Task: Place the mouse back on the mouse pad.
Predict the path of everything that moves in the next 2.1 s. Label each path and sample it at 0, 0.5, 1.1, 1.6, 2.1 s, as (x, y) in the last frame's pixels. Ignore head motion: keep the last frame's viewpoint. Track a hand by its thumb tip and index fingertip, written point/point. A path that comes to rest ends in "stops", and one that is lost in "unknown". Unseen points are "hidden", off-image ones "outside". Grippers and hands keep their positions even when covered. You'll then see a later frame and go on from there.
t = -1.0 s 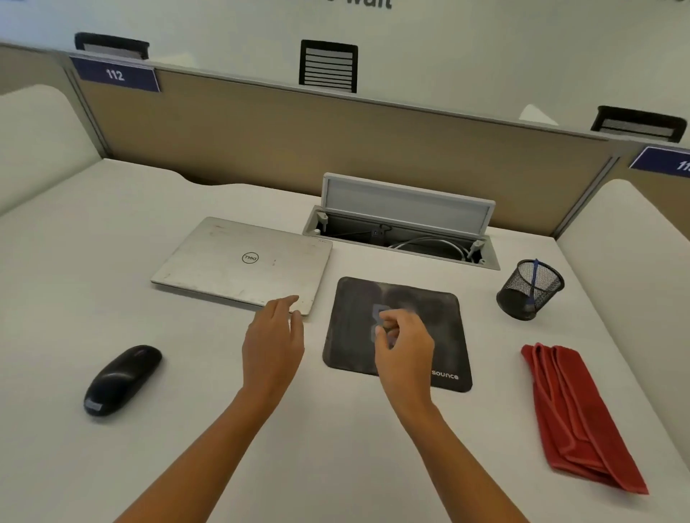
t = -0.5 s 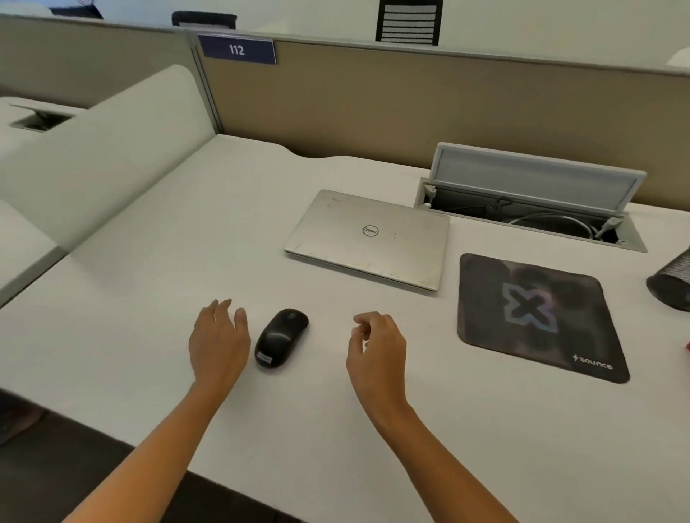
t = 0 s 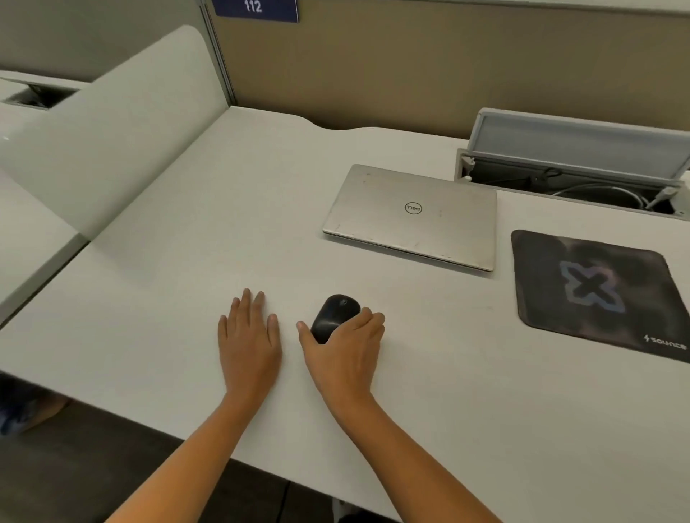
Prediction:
black computer mouse: (334, 319) (338, 319) (466, 293) (597, 285) (596, 283)
left hand: (268, 319)/(255, 296) (272, 317)/(257, 296) (390, 304)/(380, 279) (494, 331)/(468, 292) (502, 333)/(468, 295)
right hand: (299, 321)/(360, 309) (317, 332)/(354, 319) (449, 304)/(489, 295) (580, 289)/(621, 292) (584, 283)/(621, 289)

